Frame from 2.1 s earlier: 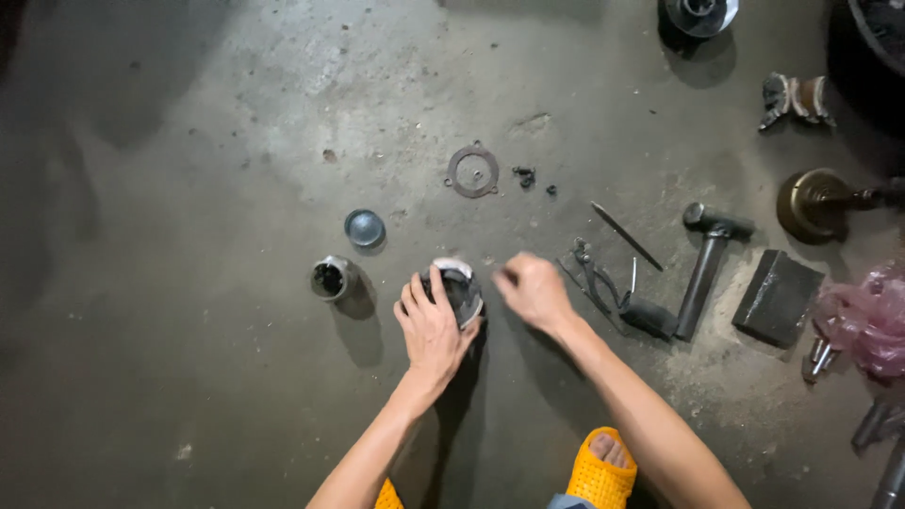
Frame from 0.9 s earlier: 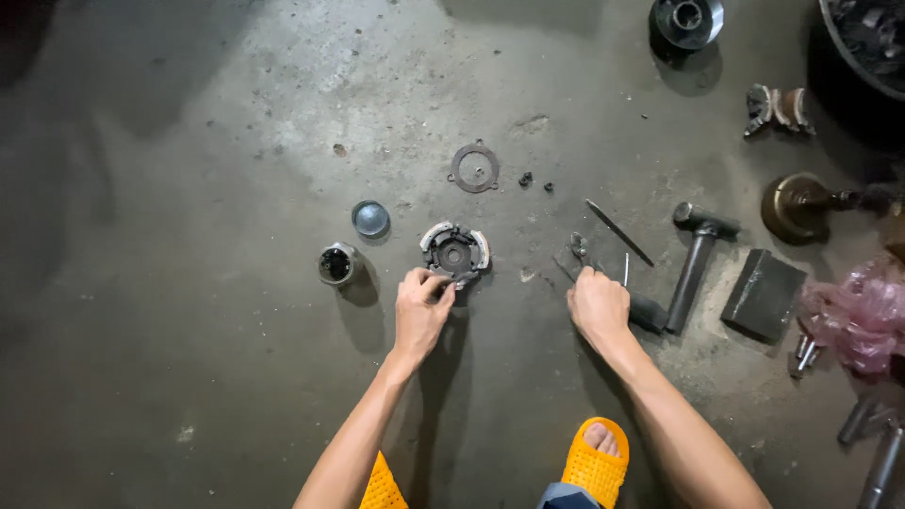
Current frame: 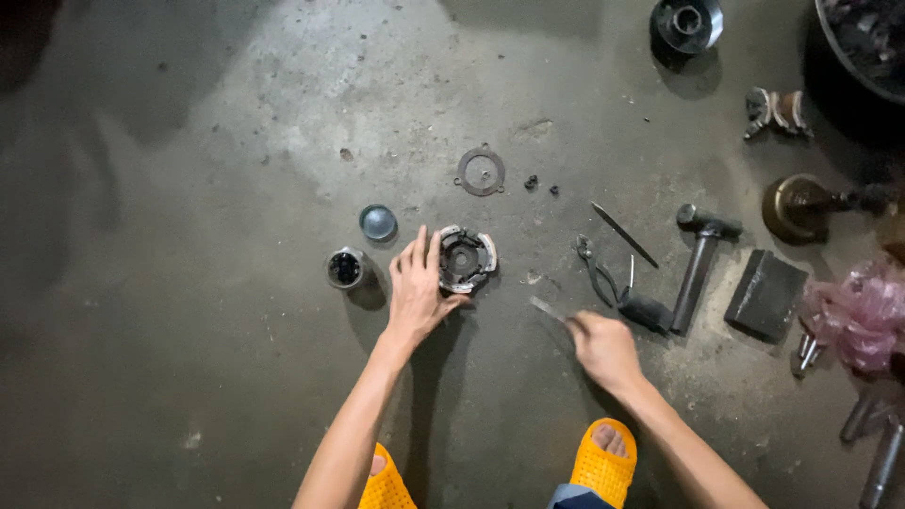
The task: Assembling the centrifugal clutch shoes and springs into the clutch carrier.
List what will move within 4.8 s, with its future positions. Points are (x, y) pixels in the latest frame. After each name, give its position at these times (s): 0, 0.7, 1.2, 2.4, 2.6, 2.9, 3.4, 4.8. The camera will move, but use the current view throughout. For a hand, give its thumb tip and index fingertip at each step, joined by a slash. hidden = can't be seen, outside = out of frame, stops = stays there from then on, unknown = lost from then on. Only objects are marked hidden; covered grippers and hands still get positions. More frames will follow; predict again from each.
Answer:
centrifugal clutch carrier with shoes: (462, 259) (492, 269) (494, 268) (483, 268) (497, 284) (506, 274) (487, 266) (494, 283)
thin wire spring hook: (552, 311) (500, 265) (505, 262) hidden hidden hidden (501, 259) hidden
left hand: (462, 293)/(441, 232) (486, 284)/(458, 238) (485, 275)/(470, 244) (477, 268)/(465, 255) (476, 262)/(463, 246) (490, 294)/(498, 249) (496, 297)/(457, 259) (474, 263)/(466, 258)
right hand: (569, 323)/(565, 320) (515, 266)/(517, 265) (524, 267)/(523, 267) (492, 270)/(492, 271) (465, 244)/(471, 248) (546, 248)/(549, 250) (517, 261)/(525, 261) (454, 243)/(464, 241)

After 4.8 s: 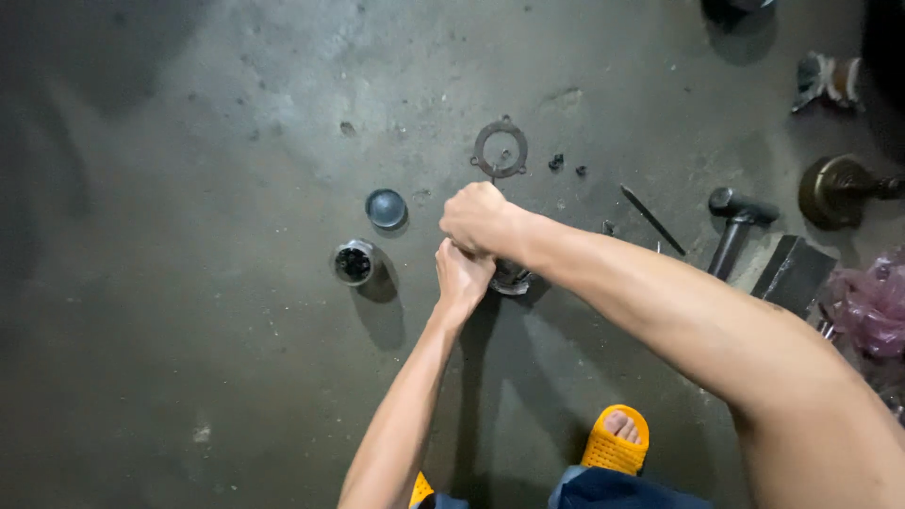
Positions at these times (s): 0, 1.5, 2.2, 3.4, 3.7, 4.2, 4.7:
centrifugal clutch carrier with shoes: (509, 274) (520, 270) (516, 267) (524, 236) (506, 227) (528, 243) (528, 243)
metal pliers: (608, 229) (608, 229) (608, 229) (691, 257) (766, 267) (657, 341) (672, 322)
thin wire spring hook: hidden (520, 265) (504, 268) (606, 302) stops
left hand: (489, 252)/(480, 248) (506, 274)/(492, 240) (498, 269)/(488, 250) (488, 246)/(476, 214) (507, 239)/(488, 198) (556, 277)/(570, 274) (535, 274)/(543, 282)
right hand: (468, 231)/(478, 229) (536, 274)/(534, 267) (519, 282)/(513, 279) (638, 254)/(658, 240) (679, 248)/(676, 258) (608, 269)/(611, 230) (584, 262)/(572, 259)

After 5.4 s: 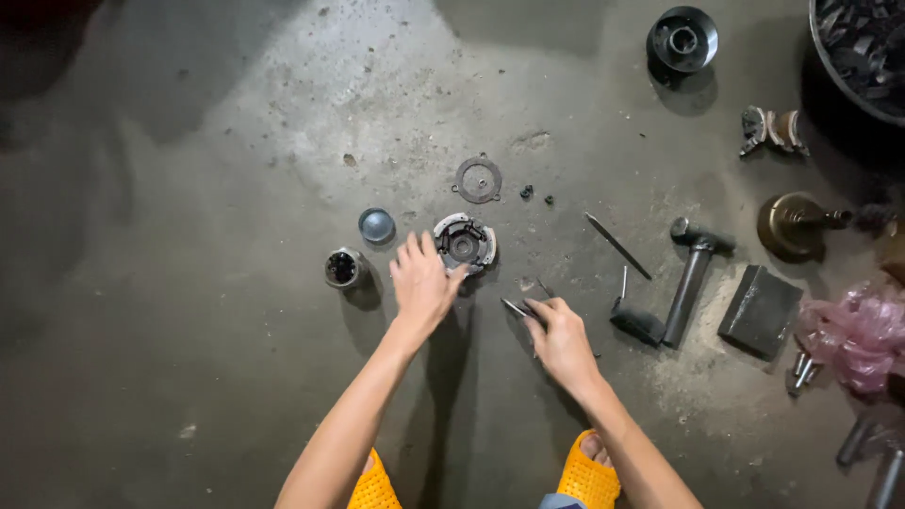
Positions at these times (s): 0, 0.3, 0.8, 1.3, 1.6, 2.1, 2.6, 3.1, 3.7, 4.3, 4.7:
flat metal ring plate with three tabs: (478, 180) (478, 180) (478, 180) (478, 180) (478, 180) (478, 180) (478, 180) (478, 180) (482, 176) (491, 215) (466, 261)
metal pliers: (526, 311) (506, 318) (494, 246) (486, 241) (506, 230) (488, 226) (487, 226) (545, 221) (571, 230) stops
left hand: (464, 271)/(426, 235) (467, 283)/(450, 221) (485, 280)/(455, 218) (485, 274)/(456, 215) (466, 285)/(471, 220) (491, 274)/(447, 218) (478, 287)/(454, 222) (484, 278)/(442, 229) (476, 298)/(442, 249) (429, 265)/(431, 255) (438, 261)/(437, 262)
right hand: (528, 320)/(525, 307) (502, 312)/(498, 309) (498, 244)/(492, 247) (491, 238)/(483, 240) (519, 231)/(508, 225) (500, 224)/(489, 231) (503, 221)/(490, 224) (542, 238)/(561, 259) (496, 169)/(512, 155) (514, 213)/(534, 195) (486, 259)/(501, 242)

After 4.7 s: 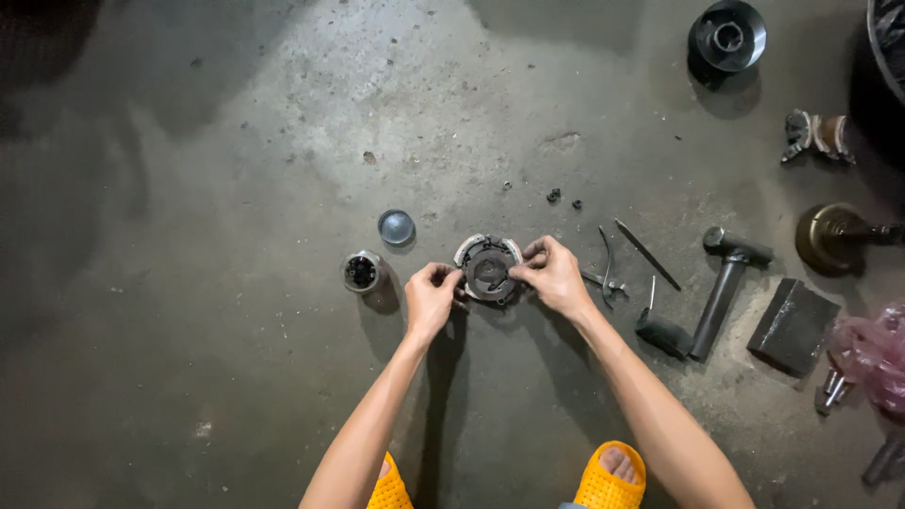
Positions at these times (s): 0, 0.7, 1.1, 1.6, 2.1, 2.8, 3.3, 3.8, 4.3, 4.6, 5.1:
metal pliers: (605, 274) (605, 274) (617, 252) (614, 239) (644, 262) (505, 291) (509, 299) (515, 299) (508, 289) (595, 282) (540, 321)
left hand: (461, 274)/(460, 275) (459, 277)/(457, 282) (483, 215)/(482, 208) (503, 169)/(511, 172) (492, 166)/(493, 159) (472, 256)/(469, 249) (477, 258)/(480, 254) (478, 260)/(480, 258) (479, 261)/(477, 260) (436, 280)/(435, 279) (496, 310)/(494, 229)
right hand: (511, 273)/(526, 255) (507, 254)/(530, 245) (603, 287)/(625, 272) (596, 292)/(607, 281) (611, 294)/(606, 294) (496, 278)/(496, 302) (495, 282)/(505, 310) (493, 282)/(504, 306) (498, 279)/(503, 308) (560, 284)/(555, 296) (534, 331)/(533, 331)

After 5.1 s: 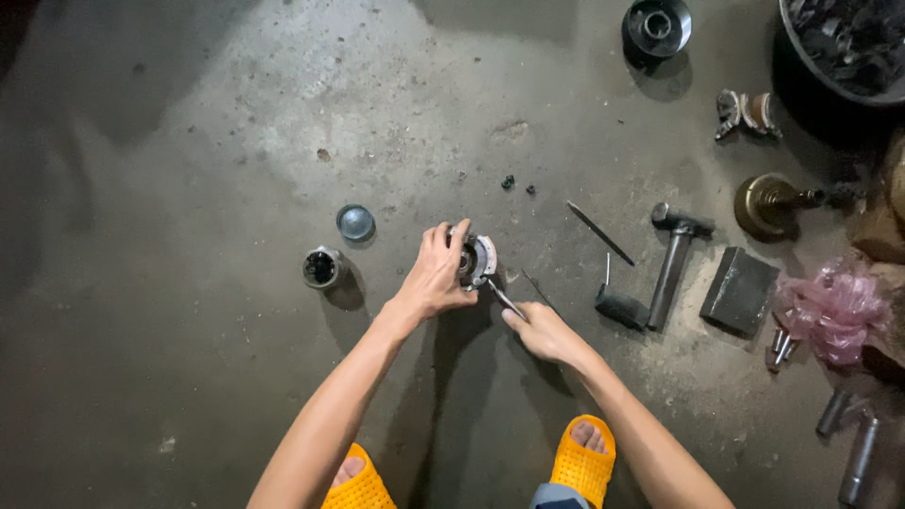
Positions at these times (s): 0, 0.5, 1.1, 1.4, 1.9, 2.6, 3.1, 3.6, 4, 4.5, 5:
centrifugal clutch carrier with shoes: (470, 262) (470, 247) stops
flat metal ring plate with three tabs: (465, 260) (468, 245) stops
metal pliers: (506, 300) (498, 285) (501, 280) (501, 280) (498, 277) (495, 282) (495, 285) stops
left hand: (471, 299)/(464, 222) (472, 289)/(458, 213) (403, 270)/(408, 270) (411, 271)/(412, 271) (430, 273)/(429, 271) (473, 347)/(471, 362) (456, 270)/(447, 279) (468, 266)/(463, 265) (469, 268)/(464, 265) (468, 280)/(465, 267) (467, 278)/(469, 269)
right hand: (507, 317)/(507, 317) (488, 298)/(497, 311) (495, 293)/(500, 310) (495, 293)/(499, 308) (493, 290)/(497, 309) (493, 297)/(497, 308) (492, 299)/(498, 318) (493, 300)/(497, 319) (492, 300)/(498, 319) (494, 300)/(496, 318) (488, 304)/(499, 323)

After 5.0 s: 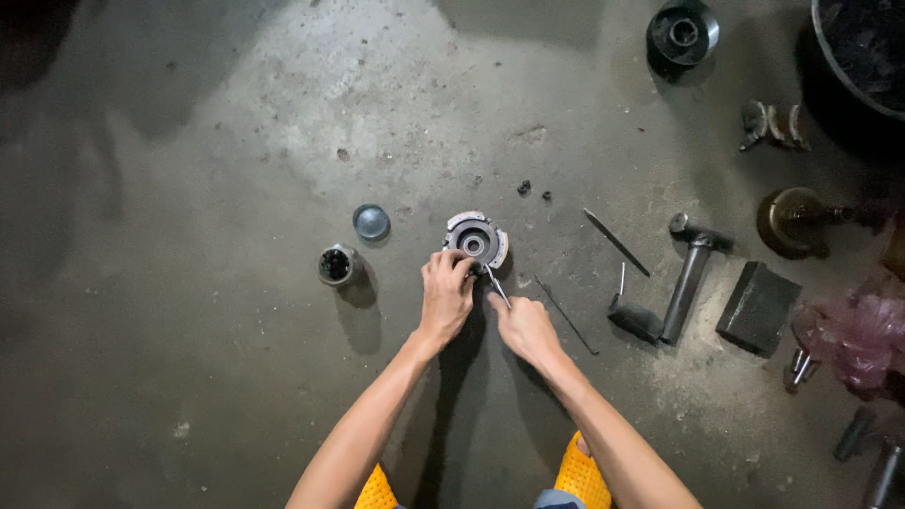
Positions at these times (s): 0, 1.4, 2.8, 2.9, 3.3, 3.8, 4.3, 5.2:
centrifugal clutch carrier with shoes: (475, 243) (475, 242) (482, 242) (483, 242) (486, 233) (476, 223) stops
metal pliers: (498, 288) (496, 262) (498, 268) (499, 268) (519, 244) (491, 249) (503, 274) (475, 230)
left hand: (474, 277)/(476, 267) (464, 273)/(475, 266) (468, 273)/(480, 264) (467, 273)/(479, 265) (457, 248)/(469, 240) (466, 145)/(468, 137) (483, 140)/(481, 130) (457, 214)/(456, 210)
right hand: (494, 303)/(504, 324) (504, 261)/(517, 263) (505, 274)/(515, 271) (504, 273)/(517, 273) (523, 257)/(524, 261) (491, 270)/(496, 263) (493, 283)/(491, 280) (474, 243)/(485, 277)

